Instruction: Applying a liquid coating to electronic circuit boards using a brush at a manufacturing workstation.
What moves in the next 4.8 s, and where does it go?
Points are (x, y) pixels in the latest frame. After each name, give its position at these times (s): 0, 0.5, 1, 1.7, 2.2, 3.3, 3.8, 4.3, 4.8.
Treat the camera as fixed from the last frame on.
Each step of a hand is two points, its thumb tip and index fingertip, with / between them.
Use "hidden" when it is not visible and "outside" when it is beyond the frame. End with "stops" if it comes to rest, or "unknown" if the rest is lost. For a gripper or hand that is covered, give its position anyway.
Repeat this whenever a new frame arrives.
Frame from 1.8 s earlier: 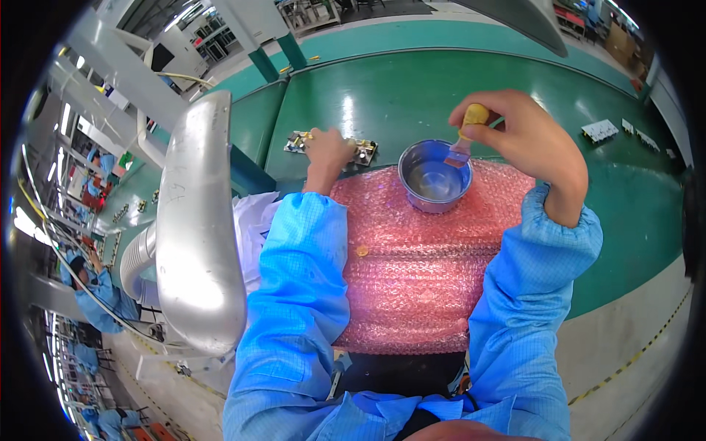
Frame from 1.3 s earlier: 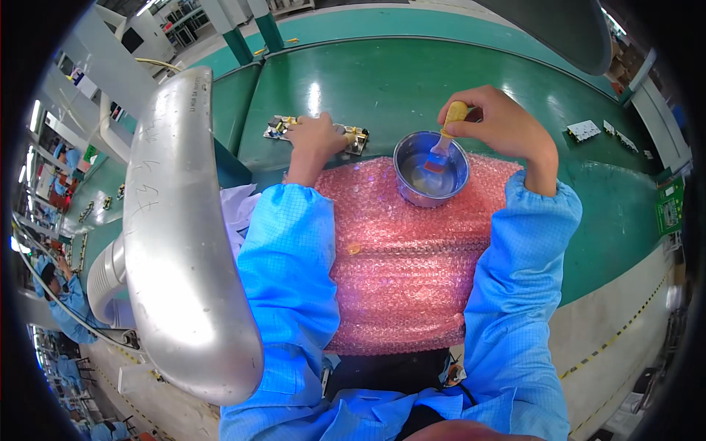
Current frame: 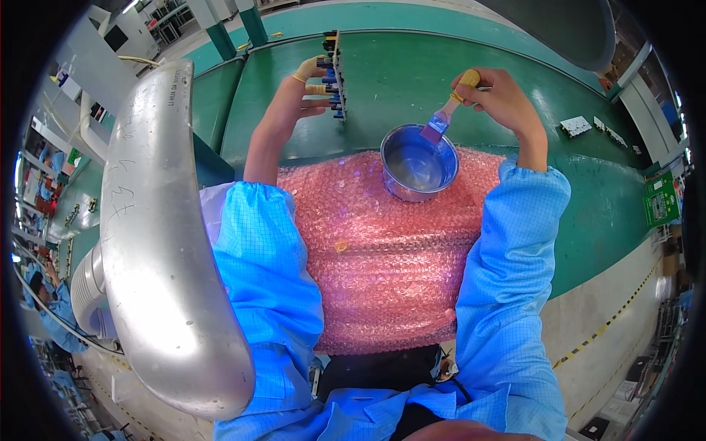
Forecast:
brush with yellow handle: (450, 107) (460, 99) (449, 106) (452, 104) (454, 94) (465, 71) (411, 43) (396, 54) (463, 51)
long white circuit board: (335, 75) (335, 74) (340, 75) (345, 76) (352, 76) (343, 64) (382, 69) (376, 63) (364, 57)
left hand: (317, 59)/(328, 75) (309, 58)/(319, 72) (318, 60)/(327, 72) (326, 62)/(334, 71) (333, 65)/(344, 67) (308, 57)/(331, 58) (338, 64)/(375, 55) (338, 65)/(373, 53) (315, 60)/(352, 48)
right hand: (460, 88)/(458, 88) (472, 79)/(469, 78) (458, 82)/(451, 75) (464, 87)/(461, 85) (474, 77)/(468, 73) (489, 59)/(480, 53) (456, 36)/(441, 26) (437, 41)/(425, 34) (493, 46)/(486, 43)

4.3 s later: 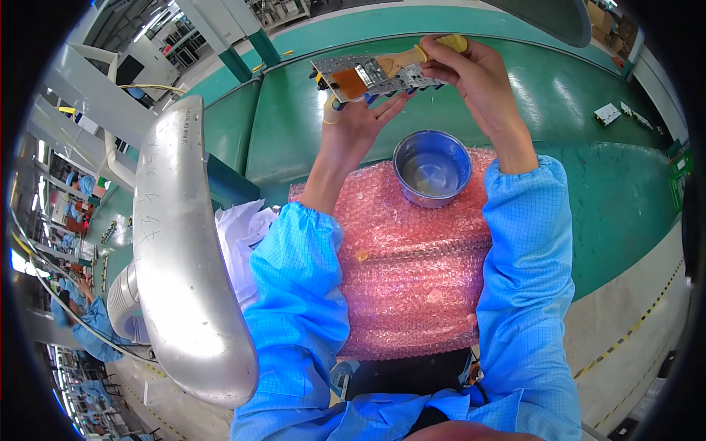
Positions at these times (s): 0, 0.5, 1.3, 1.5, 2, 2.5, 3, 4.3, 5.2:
brush with yellow handle: (395, 64) (464, 49) (494, 58) (450, 38) (401, 54) (458, 42) (502, 53) (442, 61) (435, 71)
long white circuit board: (378, 75) (365, 71) (374, 73) (384, 78) (400, 84) (381, 79) (377, 73) stops
left hand: (339, 83)/(376, 65) (316, 82)/(355, 62) (317, 85)/(357, 63) (336, 83)/(373, 67) (361, 83)/(397, 72) (332, 85)/(373, 67) (313, 82)/(364, 62) (326, 78)/(365, 63) (337, 79)/(366, 68)
right hand: (431, 44)/(420, 39) (492, 40)/(486, 37) (511, 49)/(510, 47) (486, 33)/(476, 25) (443, 39)/(428, 35) (489, 34)/(481, 30) (516, 47)/(514, 41) (456, 70)/(451, 56) (451, 78)/(442, 61)

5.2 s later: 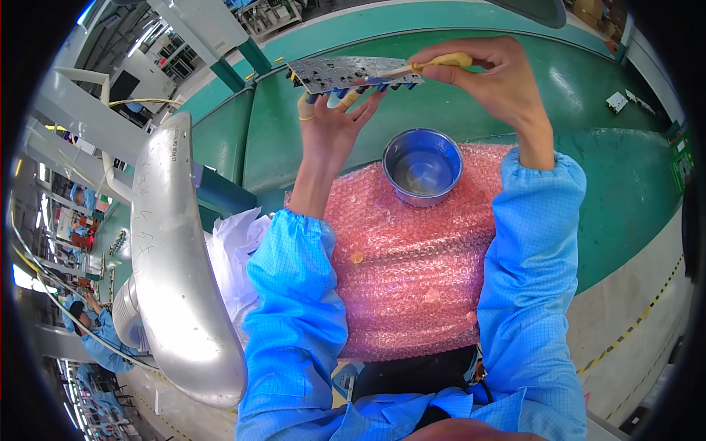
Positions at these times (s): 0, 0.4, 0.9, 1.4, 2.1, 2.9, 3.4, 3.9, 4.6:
brush with yellow handle: (410, 68) (404, 58) (397, 48) (411, 48) (453, 56) (465, 48) (463, 57) (449, 59) (446, 59)
long white circuit board: (354, 74) (358, 74) (366, 77) (361, 76) (345, 69) (438, 102) stops
left hand: (316, 85)/(347, 71) (319, 84)/(350, 71) (331, 84)/(358, 75) (328, 86)/(353, 75) (294, 85)/(336, 66) (311, 126)/(311, 115) (287, 134)/(279, 121) (258, 146)/(238, 144) (251, 150)/(231, 150)
right hand: (427, 73)/(416, 57) (422, 68)/(411, 48) (419, 61)/(407, 43) (437, 43)/(426, 29) (473, 43)/(468, 44) (477, 42)/(476, 38) (468, 52)/(467, 45) (455, 54)/(455, 52) (452, 54)/(451, 50)

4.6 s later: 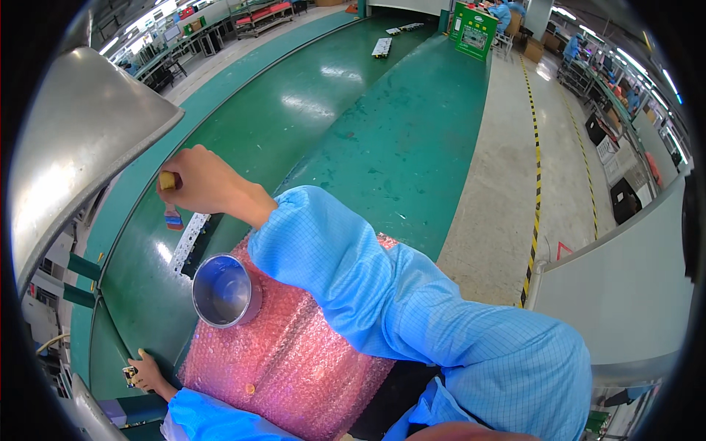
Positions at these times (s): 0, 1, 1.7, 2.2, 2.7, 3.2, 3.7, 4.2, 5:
brush with yellow handle: (171, 202) (189, 175) (184, 190) (183, 192) (181, 194) (180, 196) (185, 187) (187, 187) (185, 195)
small white circuit board: (131, 376) (127, 373) (134, 374) (144, 363) (126, 317) (119, 299) (115, 311) (116, 305) (142, 308)
left hand: (138, 350)/(126, 359) (137, 341)/(130, 356) (143, 344)/(133, 364) (143, 352)/(140, 355) (103, 324)/(102, 309) (97, 319)/(99, 305) (101, 329)/(97, 306) (98, 324)/(96, 302) (130, 295)/(124, 289)
right hand: (171, 195)/(171, 190) (188, 163)/(186, 154) (181, 174)/(182, 171) (178, 180)/(179, 176) (174, 178)/(176, 172) (176, 181)/(178, 175) (182, 171)/(180, 163) (181, 172)/(180, 165) (179, 182)/(180, 173)

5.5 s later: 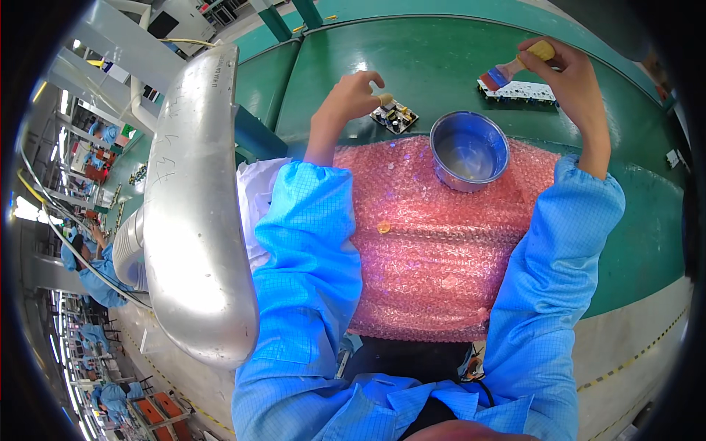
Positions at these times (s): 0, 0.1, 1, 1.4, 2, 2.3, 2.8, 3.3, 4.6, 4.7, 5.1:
brush with yellow handle: (515, 66) (522, 68) (514, 72) (513, 72) (482, 116) (496, 99) (512, 83) (508, 96) (488, 33) (506, 36) (484, 21)
small white circuit board: (394, 116) (405, 116) (412, 118) (416, 88) (382, 18) (385, 16) (387, 17) (394, 19) (427, 32) (422, 31) (450, 47)
left hand: (389, 98)/(380, 85) (401, 110)/(391, 95) (409, 129)/(396, 118) (401, 91)/(403, 92) (355, 32)/(384, 33) (355, 29)/(385, 30) (358, 31)/(386, 30) (362, 32)/(392, 32) (396, 48)/(428, 45) (393, 46)/(422, 47) (416, 57)/(443, 60)
right hand: (526, 55)/(527, 50) (532, 57)/(533, 50) (519, 64)/(521, 59) (521, 65)/(522, 60) (486, 108)/(485, 103) (501, 88)/(502, 84) (521, 70)/(521, 69) (508, 76)/(506, 72) (521, 24)/(512, 17) (533, 27)/(527, 21) (523, 19)/(514, 11)

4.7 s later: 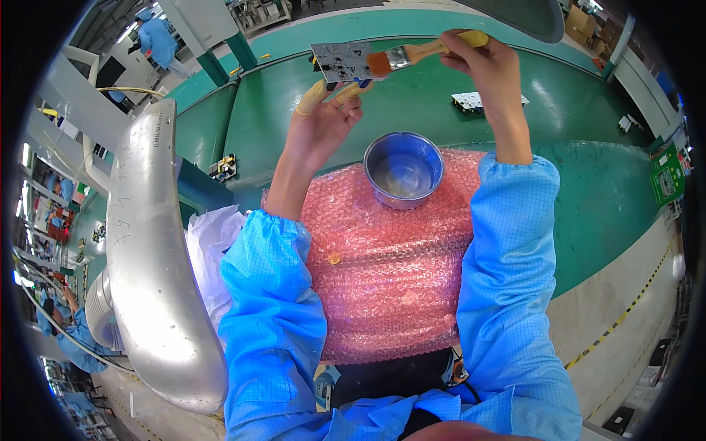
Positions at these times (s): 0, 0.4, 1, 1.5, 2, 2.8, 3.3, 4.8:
brush with yellow handle: (425, 51) (402, 41) (444, 33) (426, 62) (427, 49) (405, 70) (429, 63) (426, 116)
small white circuit board: (344, 62) (374, 73) (357, 65) (349, 61) (363, 61) (361, 63) (374, 115) (365, 127)
small white circuit board: (224, 168) (224, 168) (224, 168) (224, 168) (224, 168) (224, 168) (224, 168) (289, 136)
left hand: (317, 82)/(346, 77) (339, 89)/(367, 87) (324, 82)/(354, 80) (326, 76)/(350, 78) (332, 77)/(357, 79) (333, 77)/(354, 78) (354, 112)/(363, 121) (283, 136)/(280, 142)
right hand: (451, 36)/(446, 31) (439, 31)/(431, 25) (461, 34)/(461, 24) (435, 66)/(426, 51) (432, 61)/(423, 43) (421, 76)/(410, 59) (440, 61)/(435, 53) (429, 100)/(427, 94)

